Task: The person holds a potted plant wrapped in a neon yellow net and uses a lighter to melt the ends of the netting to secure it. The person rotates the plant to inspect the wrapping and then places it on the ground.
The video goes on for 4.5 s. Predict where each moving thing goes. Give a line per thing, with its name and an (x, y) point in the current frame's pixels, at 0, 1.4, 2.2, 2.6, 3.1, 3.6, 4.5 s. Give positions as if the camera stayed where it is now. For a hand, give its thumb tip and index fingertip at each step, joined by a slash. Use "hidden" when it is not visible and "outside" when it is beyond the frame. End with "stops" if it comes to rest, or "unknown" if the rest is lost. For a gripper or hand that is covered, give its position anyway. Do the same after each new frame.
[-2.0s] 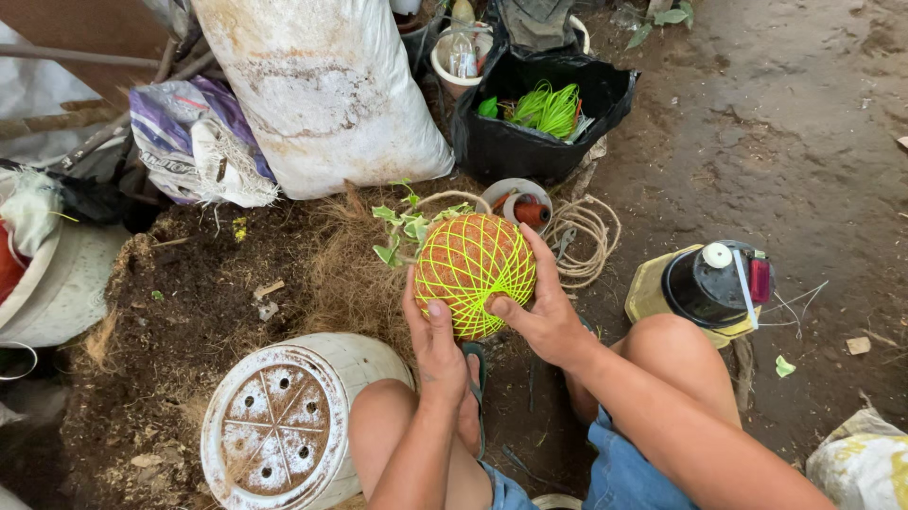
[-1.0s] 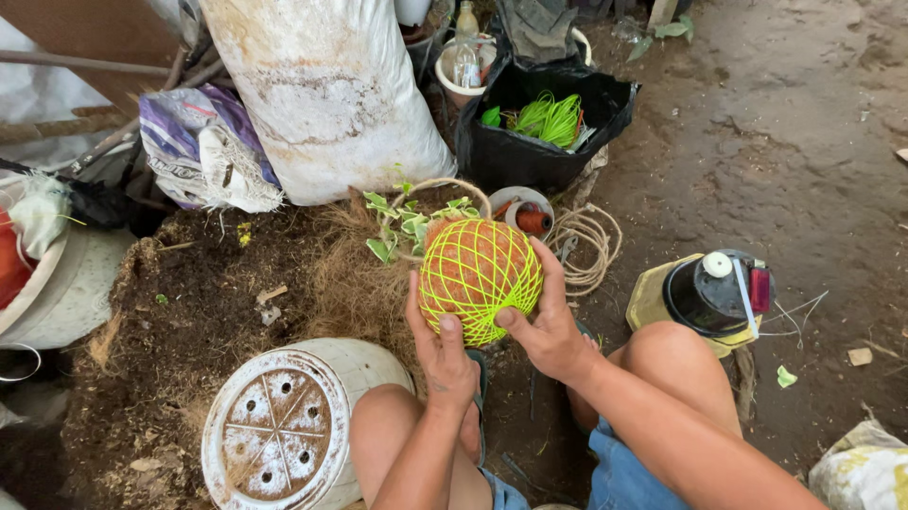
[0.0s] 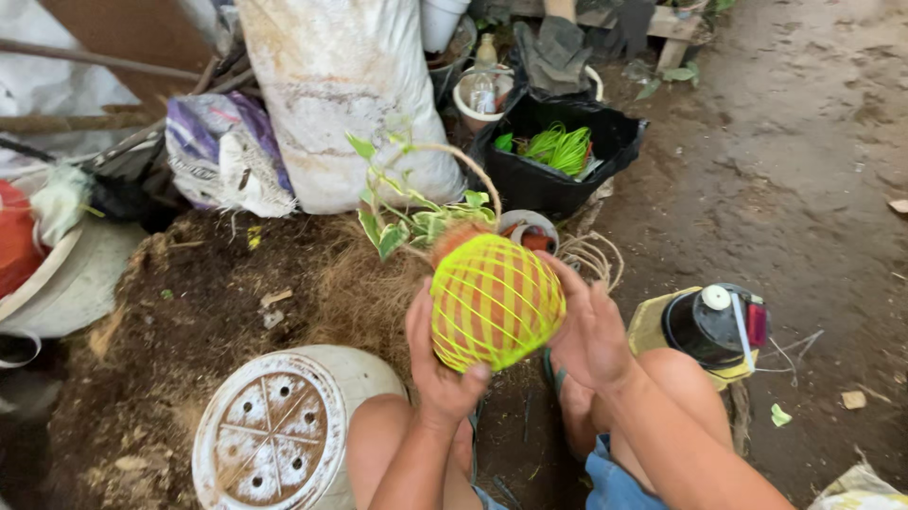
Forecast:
ivy planter in neon yellow net: (494, 297) (501, 316) (515, 326) (524, 323) (513, 347) (457, 320) (469, 313)
left hand: (487, 359)/(424, 293) (429, 306)/(459, 282) (448, 322)/(459, 291) (485, 333)/(467, 293) (476, 335)/(476, 310) (394, 301)/(438, 272) (403, 291)/(452, 266)
right hand: (603, 280)/(541, 258) (555, 271)/(521, 263) (585, 284)/(545, 268) (592, 256)/(537, 272) (560, 265)/(512, 280) (565, 272)/(565, 258) (510, 328)/(510, 252)

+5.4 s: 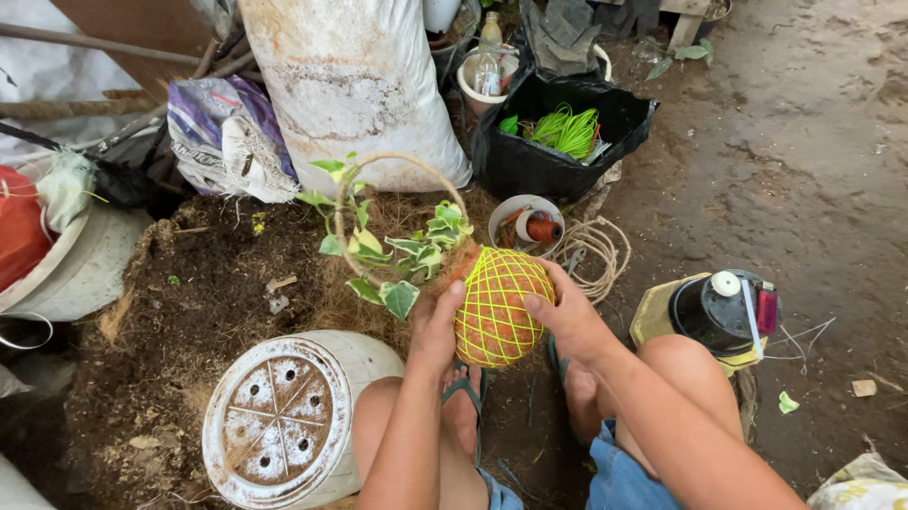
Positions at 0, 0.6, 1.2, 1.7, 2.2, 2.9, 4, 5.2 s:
ivy planter in neon yellow net: (499, 305) (509, 317) (516, 333) (511, 350) (523, 348) (507, 327) (509, 339) (509, 321)
left hand: (456, 284)/(461, 268) (436, 314)/(464, 273) (437, 312)/(465, 281) (461, 314)/(478, 304) (453, 317)/(486, 308) (421, 297)/(463, 279) (435, 305)/(470, 287) (455, 325)/(453, 284)
right hand: (528, 297)/(523, 262) (576, 267)/(517, 273) (580, 266)/(516, 278) (545, 289)/(509, 298) (584, 295)/(524, 278) (575, 263)/(539, 272) (529, 330)/(526, 288) (550, 294)/(530, 263)

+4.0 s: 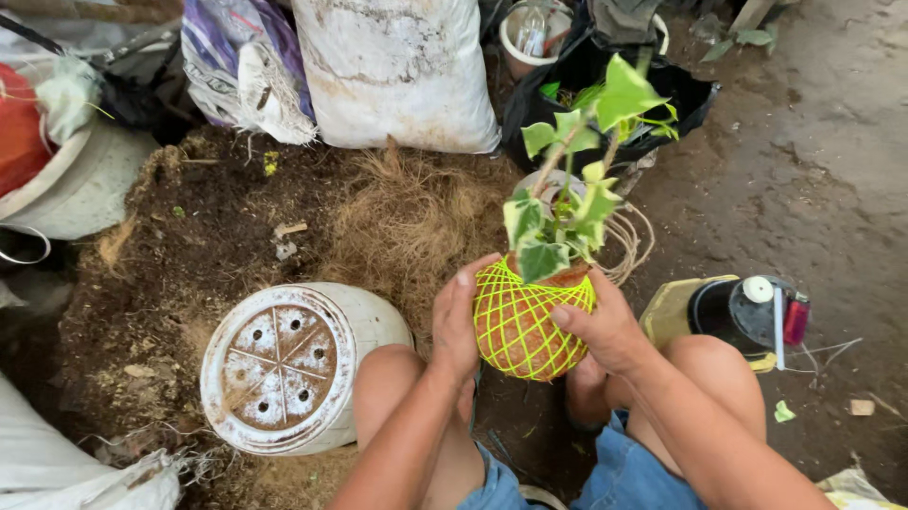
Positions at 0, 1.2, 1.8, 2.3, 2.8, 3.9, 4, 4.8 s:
ivy planter in neon yellow net: (533, 316) (538, 298) (531, 302) (526, 293) (526, 284) (542, 278) (541, 280) (535, 289)
left hand: (465, 270)/(499, 258) (485, 293)/(482, 252) (504, 307)/(475, 254) (473, 297)/(481, 254) (457, 297)/(496, 255) (505, 319)/(481, 238) (498, 312)/(482, 235) (490, 319)/(474, 249)
right hand: (557, 309)/(554, 267) (588, 275)/(565, 243) (565, 280)/(556, 243) (553, 322)/(585, 228) (560, 346)/(589, 230) (635, 279)/(572, 228) (625, 282)/(572, 227) (579, 326)/(586, 224)

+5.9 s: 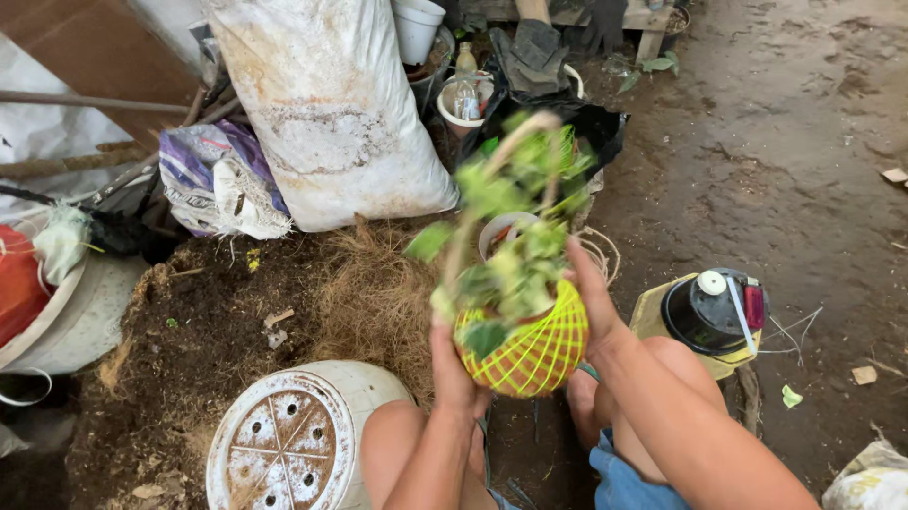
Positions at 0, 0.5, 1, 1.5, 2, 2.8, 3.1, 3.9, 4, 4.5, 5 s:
ivy planter in neon yellow net: (522, 334) (500, 328) (524, 344) (511, 342) (505, 340) (474, 319) (470, 314) (462, 313) (468, 314) (492, 333) (498, 333)
left hand: (439, 311)/(478, 294) (415, 329)/(444, 294) (448, 349)/(473, 294) (429, 315)/(466, 304) (410, 327)/(460, 297) (389, 313)/(444, 278) (387, 313)/(443, 282) (380, 317)/(438, 288) (380, 315)/(427, 282) (416, 321)/(450, 290) (417, 338)/(446, 298)
right hand: (570, 238)/(509, 257) (570, 253)/(516, 262) (557, 268)/(525, 279) (547, 262)/(500, 285) (570, 248)/(505, 270) (502, 369)/(506, 266) (496, 354)/(507, 258) (514, 398)/(507, 269) (544, 321)/(508, 271) (558, 285)/(513, 270) (562, 276)/(533, 270)

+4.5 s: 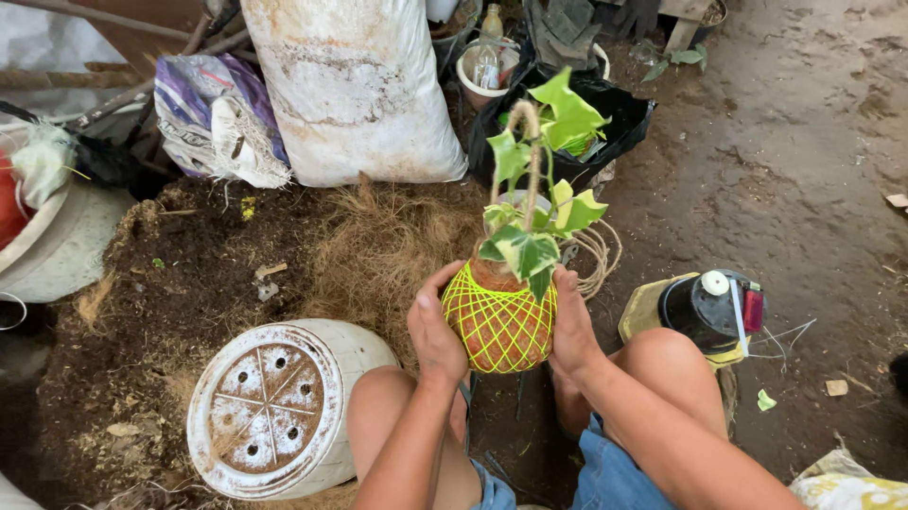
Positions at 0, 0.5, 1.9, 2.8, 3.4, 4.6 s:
ivy planter in neon yellow net: (499, 313) (504, 315) (511, 375) (526, 387) stops
red lighter: (753, 309) (753, 309) (753, 309) (753, 309) (753, 309) (762, 279)
left hand: (426, 292)/(459, 266) (423, 310)/(453, 275) (509, 400)/(444, 336) (554, 449)/(470, 363) (576, 444)/(490, 391) (510, 435)/(471, 394)
right hand: (573, 271)/(526, 253) (574, 265)/(543, 257) (579, 347)/(533, 311) (594, 339)/(543, 320) (587, 312)/(549, 316) (757, 286)/(777, 278)

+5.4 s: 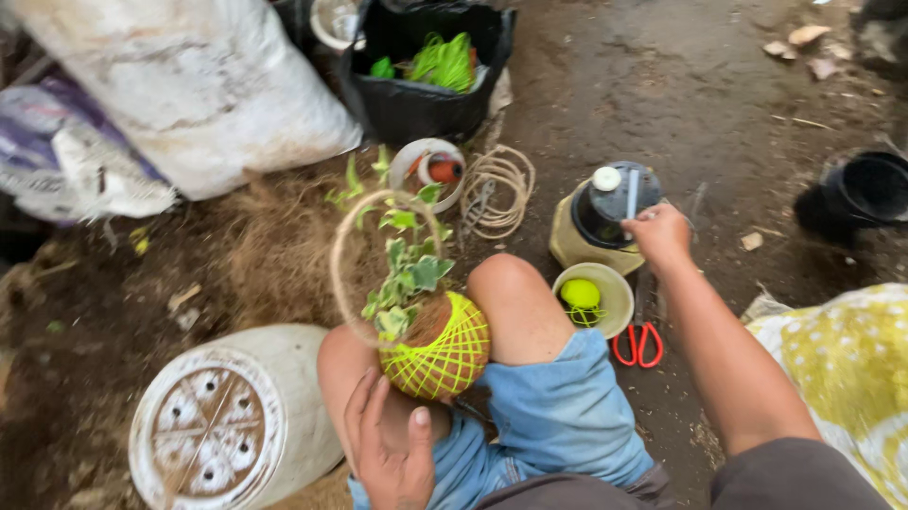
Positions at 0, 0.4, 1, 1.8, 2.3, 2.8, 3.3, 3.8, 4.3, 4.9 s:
white glue stick: (631, 204) (533, 321) (346, 460) (343, 469) (350, 458) stops
red lighter: (626, 267) (603, 353) (465, 457) (454, 437) (450, 437) (450, 440) stops
left hand: (418, 408)/(383, 381) (451, 432)/(443, 407) (359, 443)/(360, 422) (360, 449)/(364, 425) (364, 441)/(365, 418) stops
right hand: (623, 225)/(641, 222) (559, 363)/(566, 345) (484, 413)/(461, 397) (470, 381)/(464, 413) (465, 382)/(455, 415) (464, 382)/(455, 419) stops

